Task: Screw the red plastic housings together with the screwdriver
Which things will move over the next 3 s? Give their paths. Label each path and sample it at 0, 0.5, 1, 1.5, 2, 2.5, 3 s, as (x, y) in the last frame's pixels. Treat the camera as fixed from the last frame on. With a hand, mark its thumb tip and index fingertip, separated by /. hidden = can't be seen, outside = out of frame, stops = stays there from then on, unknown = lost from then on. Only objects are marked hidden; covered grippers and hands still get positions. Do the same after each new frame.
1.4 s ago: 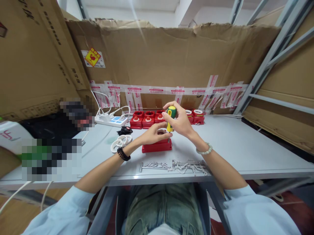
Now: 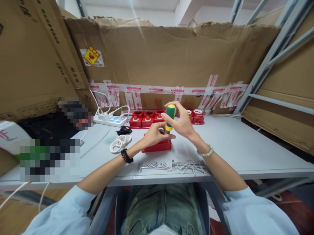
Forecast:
green and yellow screwdriver: (169, 121) (170, 121) (171, 120) (179, 114) (182, 113) (179, 115) (172, 115)
left hand: (175, 137)/(169, 133) (174, 142)/(170, 135) (170, 142)/(164, 140) (172, 138)/(168, 139) (168, 154)/(164, 154) (164, 155)/(163, 154) (168, 145)/(166, 131)
right hand: (162, 115)/(166, 108) (163, 114)/(166, 108) (166, 113)/(168, 106) (175, 104)/(179, 99) (178, 102)/(182, 99) (175, 105)/(179, 101) (168, 108)/(172, 104)

